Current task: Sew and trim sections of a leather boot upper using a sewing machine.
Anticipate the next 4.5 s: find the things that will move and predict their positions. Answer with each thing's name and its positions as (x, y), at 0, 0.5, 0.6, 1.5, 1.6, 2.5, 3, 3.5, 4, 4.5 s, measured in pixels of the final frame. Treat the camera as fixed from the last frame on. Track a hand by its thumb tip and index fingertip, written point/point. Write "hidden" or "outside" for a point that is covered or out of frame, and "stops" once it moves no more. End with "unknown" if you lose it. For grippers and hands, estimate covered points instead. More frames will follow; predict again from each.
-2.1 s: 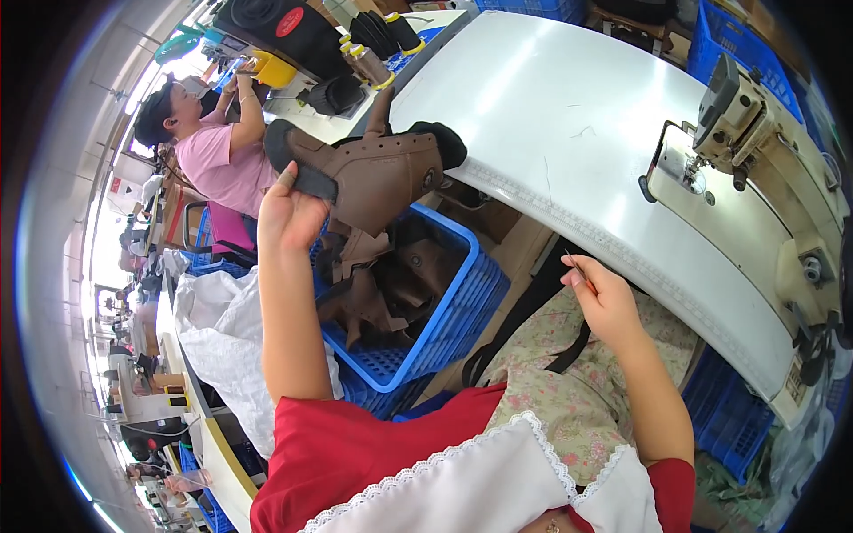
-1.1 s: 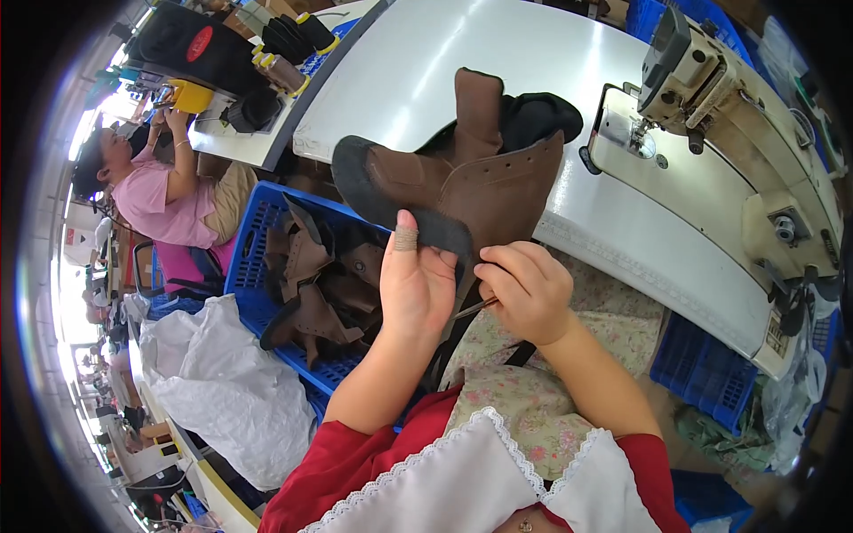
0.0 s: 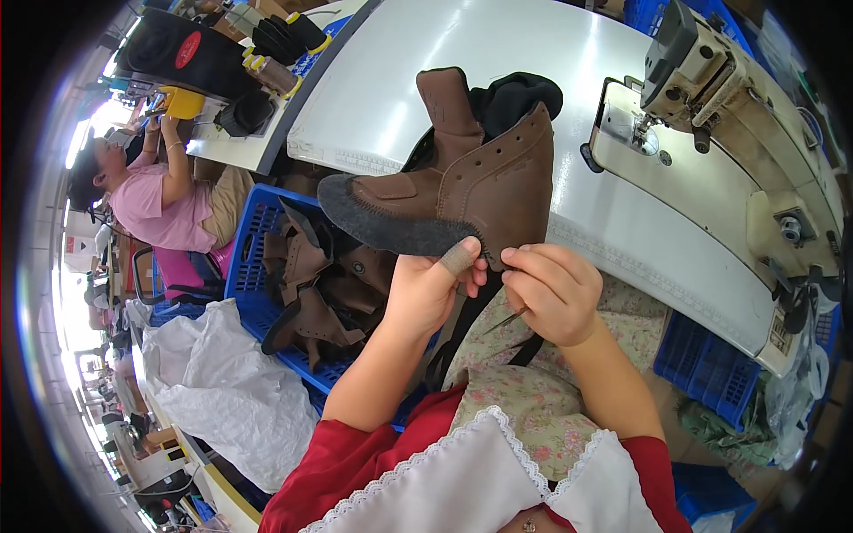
brown leather boot upper with gray toe trim: (464, 184) (472, 195) (468, 193) (472, 191) (474, 191) (477, 189) (476, 187) (300, 237) hidden hidden
orange thread snips: (514, 313) (513, 298) (507, 302) (515, 300) (517, 298) (521, 294) (521, 297) (545, 311) (581, 264) (773, 327)
left hand: (471, 240)/(476, 246) (475, 246)/(473, 241) (475, 248)/(473, 236) (482, 251)/(480, 236) (483, 250)/(481, 233) (488, 247)/(485, 235) (490, 234)/(494, 240) (302, 259)/(306, 265) (365, 340)/(357, 347) (297, 206)/(296, 194)
right hand: (514, 284)/(512, 275) (513, 270)/(509, 262) (511, 268)/(509, 257) (514, 262)/(514, 255) (517, 261)/(518, 254) (521, 261)/(520, 250) (518, 266)/(516, 252) (528, 270)/(538, 265) (559, 271)/(577, 235) (757, 306)/(767, 292)

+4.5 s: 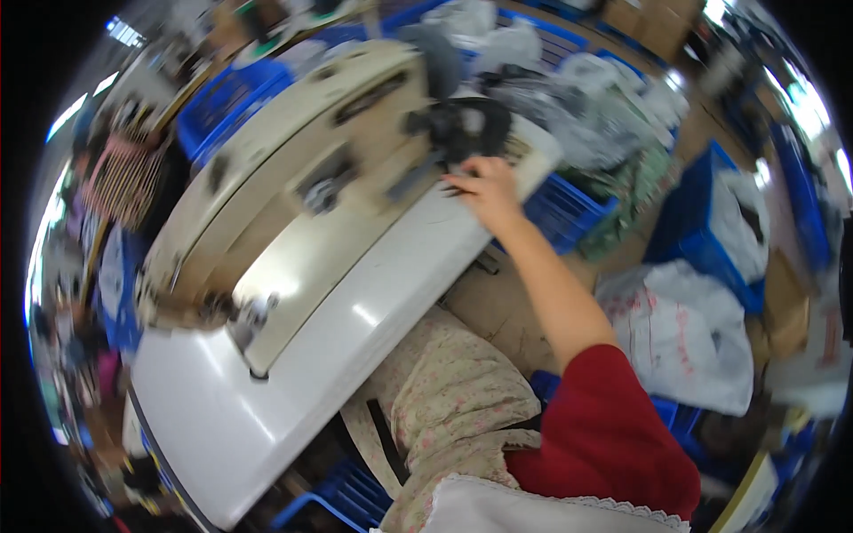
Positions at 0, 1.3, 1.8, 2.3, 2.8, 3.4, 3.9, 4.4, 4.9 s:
brown leather boot upper with black lining: hidden (539, 465) (540, 470) (624, 364) (458, 385) (483, 407) (450, 401) (460, 417) (461, 411)
left hand: outside (303, 347)/(312, 291) (318, 352)/(328, 296) (436, 368)/(431, 321) (372, 370)/(395, 359) (472, 448)/(446, 410) (359, 405)/(380, 372) (380, 405)/(390, 381) (370, 401)/(381, 378)
right hand: (435, 199)/(420, 186) (534, 477)/(552, 482) (542, 488)/(556, 488) (631, 418)/(651, 405) (515, 440)/(515, 422) (463, 418)/(452, 386) (435, 408)/(437, 398) (444, 397)/(444, 389) (454, 413)/(454, 409)

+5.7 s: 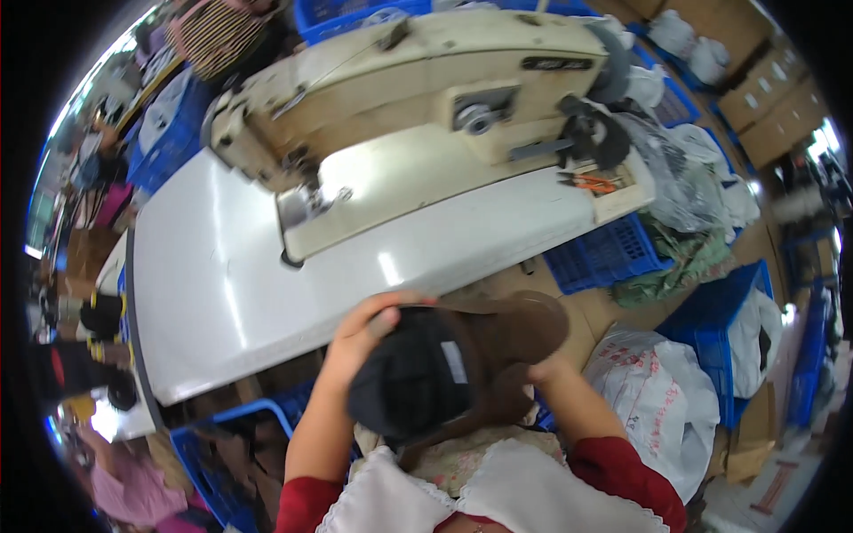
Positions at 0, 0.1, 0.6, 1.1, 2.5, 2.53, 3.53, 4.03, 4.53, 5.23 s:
brown leather boot upper with black lining: (450, 366) (411, 347) (383, 346) (385, 343) (330, 346) (329, 348) (342, 384) (368, 371) (340, 374) (324, 362)
curved dark gray strip: (612, 141) (612, 141) (604, 155) (672, 152) (548, 241) (540, 246) (375, 327) (403, 318) (370, 325) (349, 296)
left hand: (389, 310)/(411, 302) (348, 289)/(372, 284) (350, 282)/(365, 278) (327, 277)/(345, 278) (243, 309)/(261, 298) (243, 309)/(263, 299) (252, 341)/(332, 312) (350, 254)/(346, 219) (292, 259)/(282, 244) (299, 336)/(333, 292)
right hand: (503, 365)/(495, 367) (565, 301)/(552, 308) (609, 131)/(618, 136) (681, 167)/(684, 168) (547, 253)/(538, 218) (543, 255)/(534, 219) (410, 378)/(399, 356) (434, 376)/(422, 356) (411, 379)/(388, 358) (368, 359)/(360, 329)

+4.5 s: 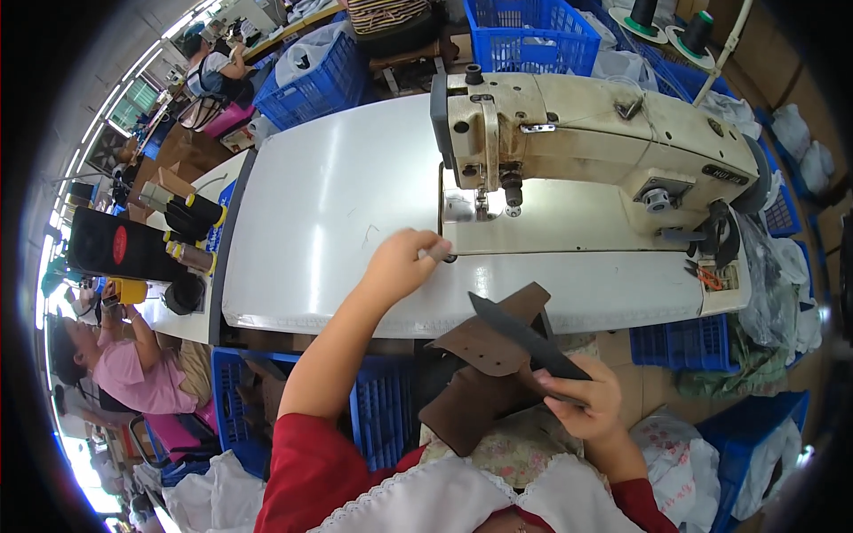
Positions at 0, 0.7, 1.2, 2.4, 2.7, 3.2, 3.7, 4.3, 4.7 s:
brown leather boot upper with black lining: (482, 373) (468, 358) (451, 301) (438, 298) (436, 294) (440, 290) (443, 295) stops
curved dark gray strip: (530, 341) (522, 310) (590, 282) (521, 309) (525, 325) (546, 322) (534, 319) (525, 319) (525, 320)
left hand: (445, 249)/(434, 230) (461, 329)/(485, 296) (461, 261)/(440, 250) (453, 248)/(429, 235) (459, 249)/(440, 230) (465, 246)/(440, 237) (463, 238)/(436, 243) stops
right hand: (541, 397)/(539, 374) (518, 369)/(521, 342) (587, 308)/(591, 267) (506, 280)/(521, 266) (503, 283)/(517, 271) (524, 273)/(532, 269) (509, 256)/(514, 250) (499, 249)/(506, 243) (498, 247)/(506, 239)

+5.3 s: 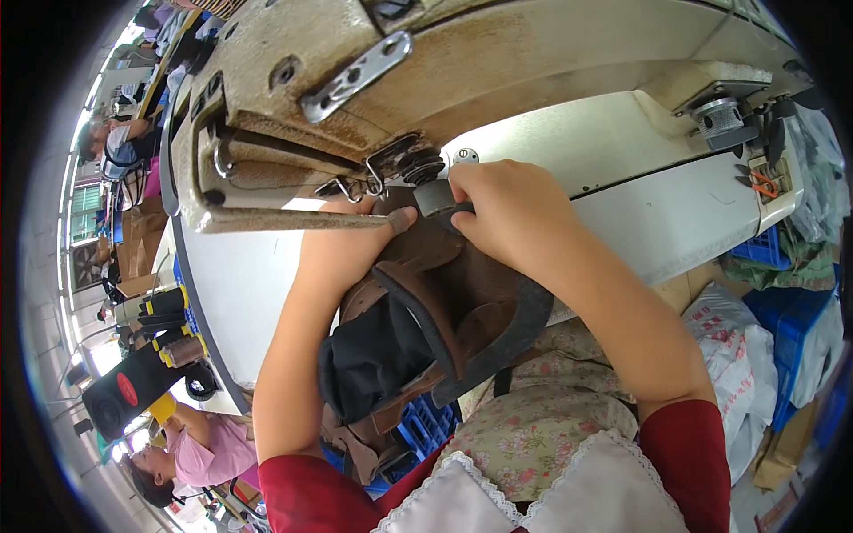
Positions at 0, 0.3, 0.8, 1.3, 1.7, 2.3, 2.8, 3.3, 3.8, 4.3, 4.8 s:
brown leather boot upper with black lining: (420, 317) (423, 313) (422, 310) (426, 307) (421, 296) (406, 289) stops
curved dark gray strip: (533, 306) (536, 303) (536, 303) (540, 290) (531, 270) (510, 261) (507, 258) (511, 248) (504, 265) (491, 268) (491, 264)
left hand: (410, 215)/(381, 231) (414, 217)/(381, 224) (412, 213)/(383, 224) (412, 213)/(388, 225) (404, 190)/(385, 190) (377, 194)/(357, 181) (378, 190)/(369, 188) (369, 194)/(363, 178) (375, 208)/(369, 185) (393, 185)/(379, 185) (384, 182)/(374, 185)
right hand: (461, 218)/(471, 201) (470, 215)/(471, 202) (470, 207)/(471, 201) (460, 216)/(465, 182) (459, 169)/(450, 165) (443, 166)/(429, 152) (440, 168)/(426, 150) (444, 165)/(432, 145) (441, 158)/(421, 147) stops

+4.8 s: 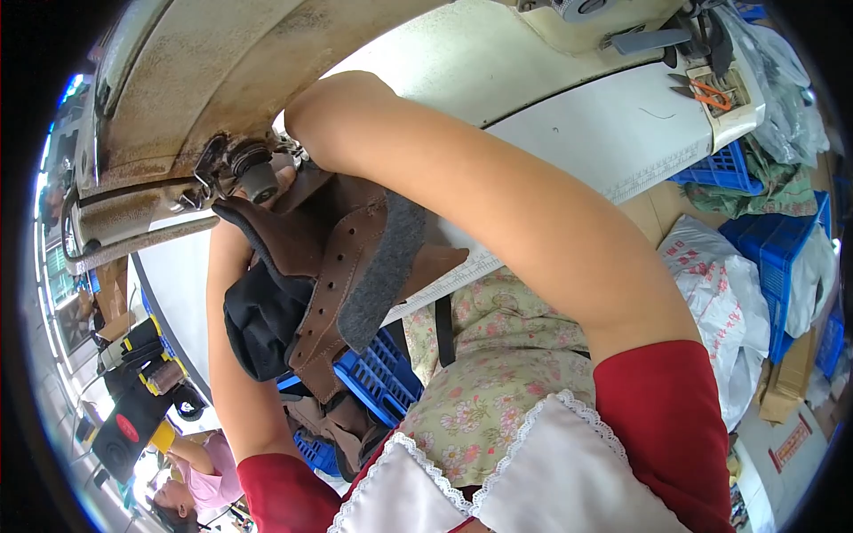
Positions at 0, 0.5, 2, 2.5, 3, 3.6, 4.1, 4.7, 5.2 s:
brown leather boot upper with black lining: (324, 266) (324, 267) (319, 264) (310, 251) (305, 247) (311, 247) (310, 240) (294, 233) (276, 229)
curved dark gray strip: (401, 229) (406, 228) (415, 224) (406, 218) (398, 219) (404, 219) (401, 223) (374, 231) (368, 214)
left hand: (284, 172)/(283, 177) (277, 185)/(269, 184) (298, 200)/(288, 178) (278, 195)/(278, 164) (271, 195)/(271, 198) (291, 208)/(268, 183) (290, 187)/(281, 174) (276, 158)/(269, 135) (233, 176)/(228, 173)
right hand: (326, 136)/(311, 135) (329, 136)/(320, 135) (341, 139)/(329, 133) (328, 143)/(331, 125) (324, 143)/(328, 125) (325, 147)/(331, 131) (328, 141)/(336, 127) (308, 151)/(323, 136) (333, 173)/(341, 132)

